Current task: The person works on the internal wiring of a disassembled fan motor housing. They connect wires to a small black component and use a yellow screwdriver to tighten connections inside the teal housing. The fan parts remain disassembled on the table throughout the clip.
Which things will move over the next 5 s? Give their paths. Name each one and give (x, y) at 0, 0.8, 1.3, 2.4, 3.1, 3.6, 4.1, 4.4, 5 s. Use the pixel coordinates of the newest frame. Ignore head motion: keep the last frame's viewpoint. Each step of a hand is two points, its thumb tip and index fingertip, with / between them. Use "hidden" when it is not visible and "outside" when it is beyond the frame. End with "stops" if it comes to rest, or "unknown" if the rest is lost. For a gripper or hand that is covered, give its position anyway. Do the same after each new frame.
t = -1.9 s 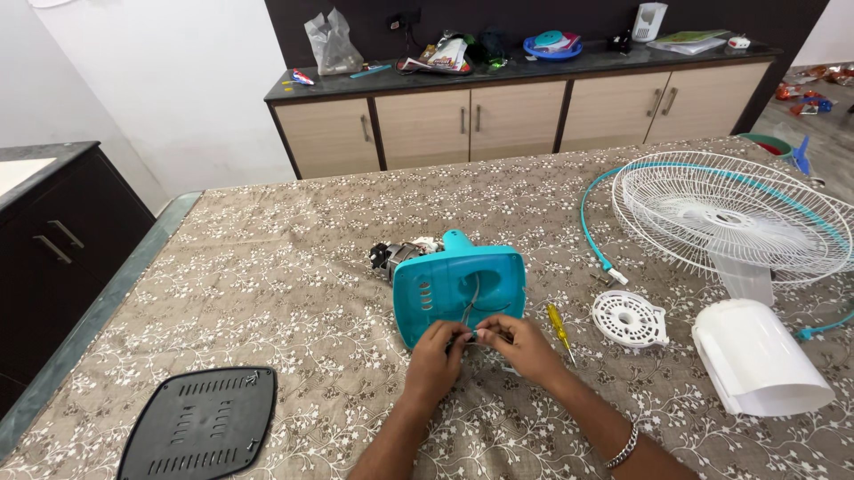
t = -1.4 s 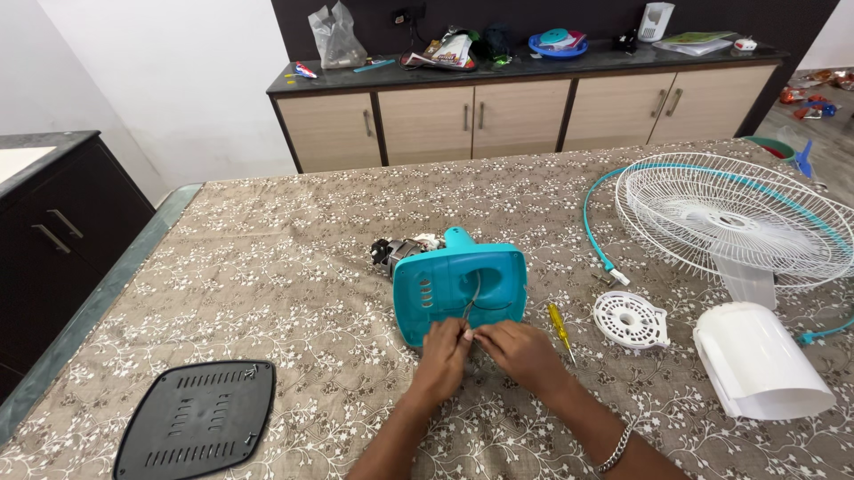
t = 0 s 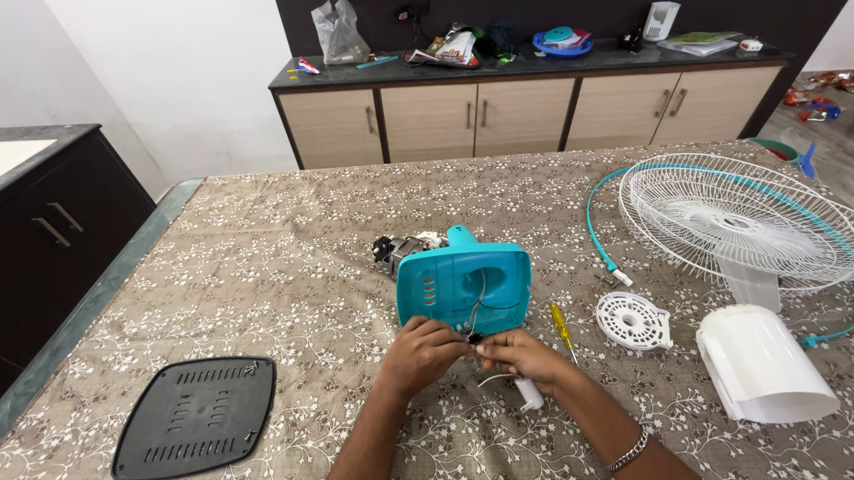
black push-button switch block: (472, 339) hidden hidden hidden hidden (454, 340) hidden hidden hidden
left hand: (461, 351)/(469, 349) (467, 347)/(474, 337) (469, 338)/(466, 335) (469, 338)/(465, 339) (470, 343)/(470, 339) (472, 336)/(469, 328) (471, 343)/(471, 336) (474, 336)/(472, 340) (469, 345)/(468, 339)
right hand: (481, 349)/(479, 356) (484, 344)/(480, 352) (481, 349)/(485, 340) (481, 347)/(482, 336) (484, 343)/(482, 339) (488, 338)/(490, 327) (487, 343)/(486, 335) (487, 343)/(489, 333) (485, 348)/(482, 343)

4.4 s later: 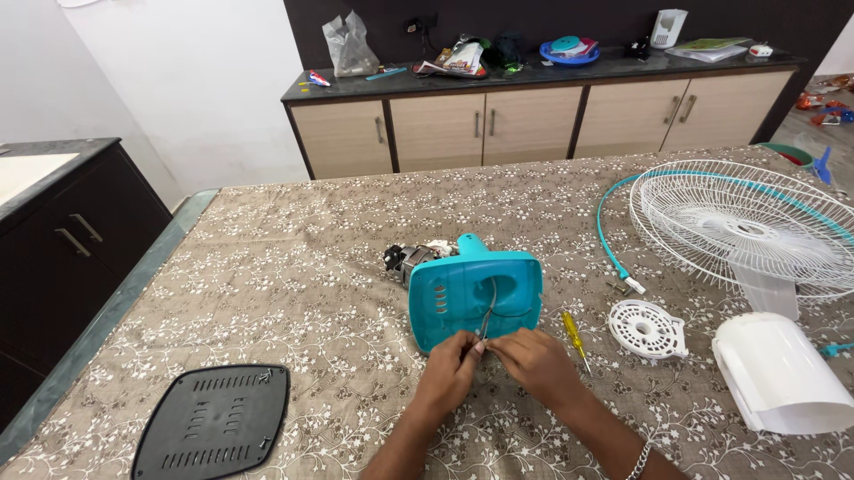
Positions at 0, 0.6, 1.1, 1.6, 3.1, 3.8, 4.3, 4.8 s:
white cylindrical capacitor with leads: hidden hidden hidden (606, 365) hidden (602, 348) stops
black push-button switch block: hidden hidden (471, 351) (491, 357) hidden (469, 337) stops
left hand: (480, 347)/(478, 350) (476, 355)/(474, 349) (481, 353)/(471, 342) (499, 354)/(493, 341) (496, 331)/(495, 328) (487, 324)/(476, 317) (492, 329)/(483, 315) (495, 334)/(494, 321)
right hand: (494, 353)/(495, 343) (491, 358)/(488, 353) (517, 332)/(511, 324) (585, 314)/(581, 307) (572, 316)/(574, 310) (498, 345)/(495, 318) (507, 331)/(501, 319) (505, 337)/(501, 325)

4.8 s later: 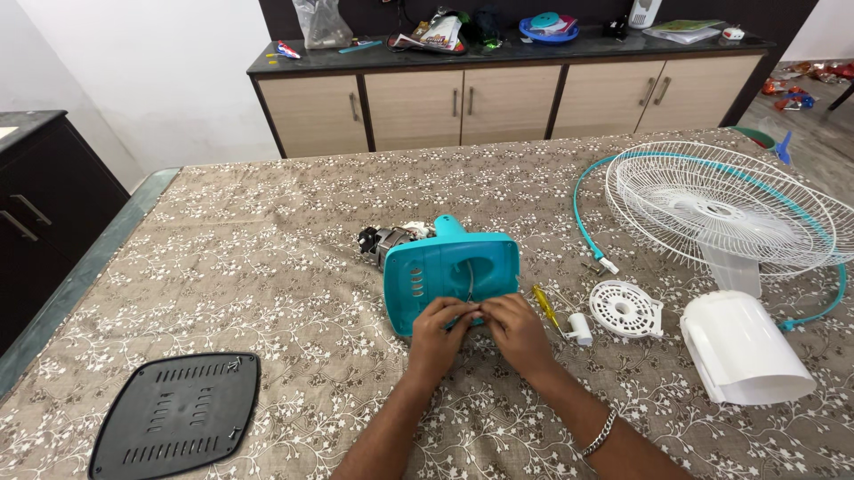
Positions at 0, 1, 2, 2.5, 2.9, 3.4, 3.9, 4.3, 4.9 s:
left hand: (475, 315)/(474, 302) (462, 317)/(463, 310) (464, 317)/(462, 300) (466, 322)/(464, 316) (464, 320)/(464, 315) (466, 315)/(457, 324) (467, 323)/(466, 317) stops

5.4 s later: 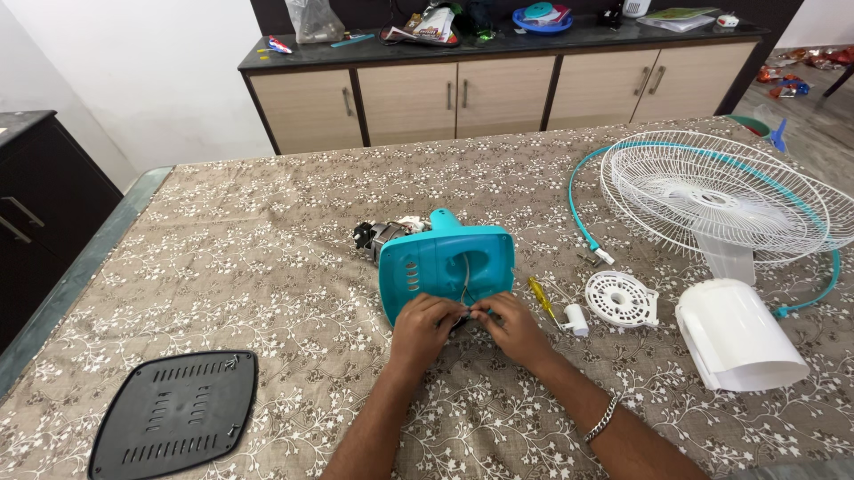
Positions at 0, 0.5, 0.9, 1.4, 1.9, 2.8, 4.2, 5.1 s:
black push-button switch block: (459, 324) (459, 323) (455, 320) (451, 319) (449, 318) (451, 319) (437, 295) (440, 296)
bundle of thin fan wires: (466, 288) (466, 288) (466, 289) (465, 289) (468, 290) (467, 290) (452, 277) (466, 281)
left hand: (459, 314)/(462, 310) (461, 316)/(461, 308) (462, 314)/(460, 306) (466, 318)/(460, 311) (467, 323)/(449, 291) (455, 334)/(439, 286) (445, 307)/(441, 276) (445, 301)/(432, 278)
right hand: (474, 317)/(475, 310) (476, 313)/(476, 307) (474, 315)/(474, 307) (474, 318)/(473, 308) (524, 291)/(514, 291) (476, 328)/(471, 304) (461, 293)/(455, 281) (467, 292)/(471, 283)

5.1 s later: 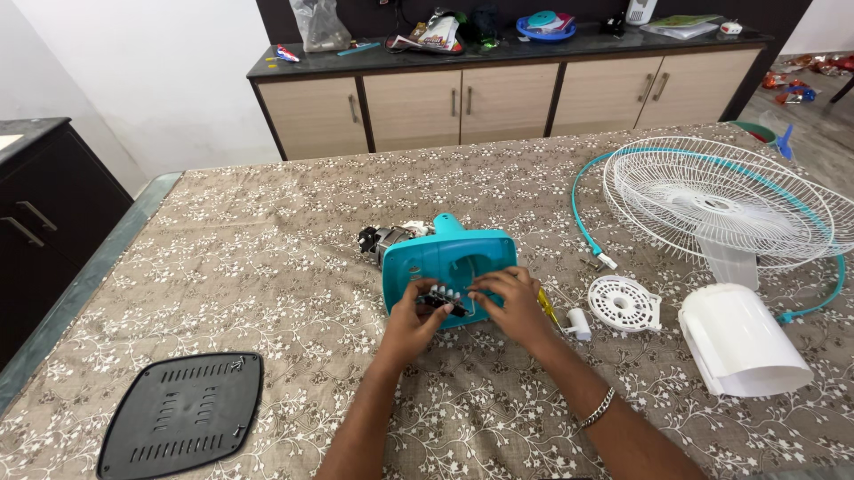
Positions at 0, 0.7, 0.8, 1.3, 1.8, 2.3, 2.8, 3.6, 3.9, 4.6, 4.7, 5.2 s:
black push-button switch block: (443, 303) (450, 323) (452, 323) stops
left hand: (448, 308)/(435, 285) (461, 319)/(445, 299) (465, 321)/(450, 290) (455, 309)/(451, 306) (446, 303)/(441, 290) (449, 313)/(447, 311) (453, 304)/(445, 315) (444, 315)/(442, 312) (453, 319)/(450, 296) (450, 310)/(445, 313) (451, 309)/(444, 314) (446, 312)/(438, 307)
right hand: (470, 300)/(474, 290) (469, 310)/(465, 297) (469, 312)/(464, 300) (467, 312)/(467, 302) (469, 309)/(468, 299) (466, 318)/(466, 307) stops

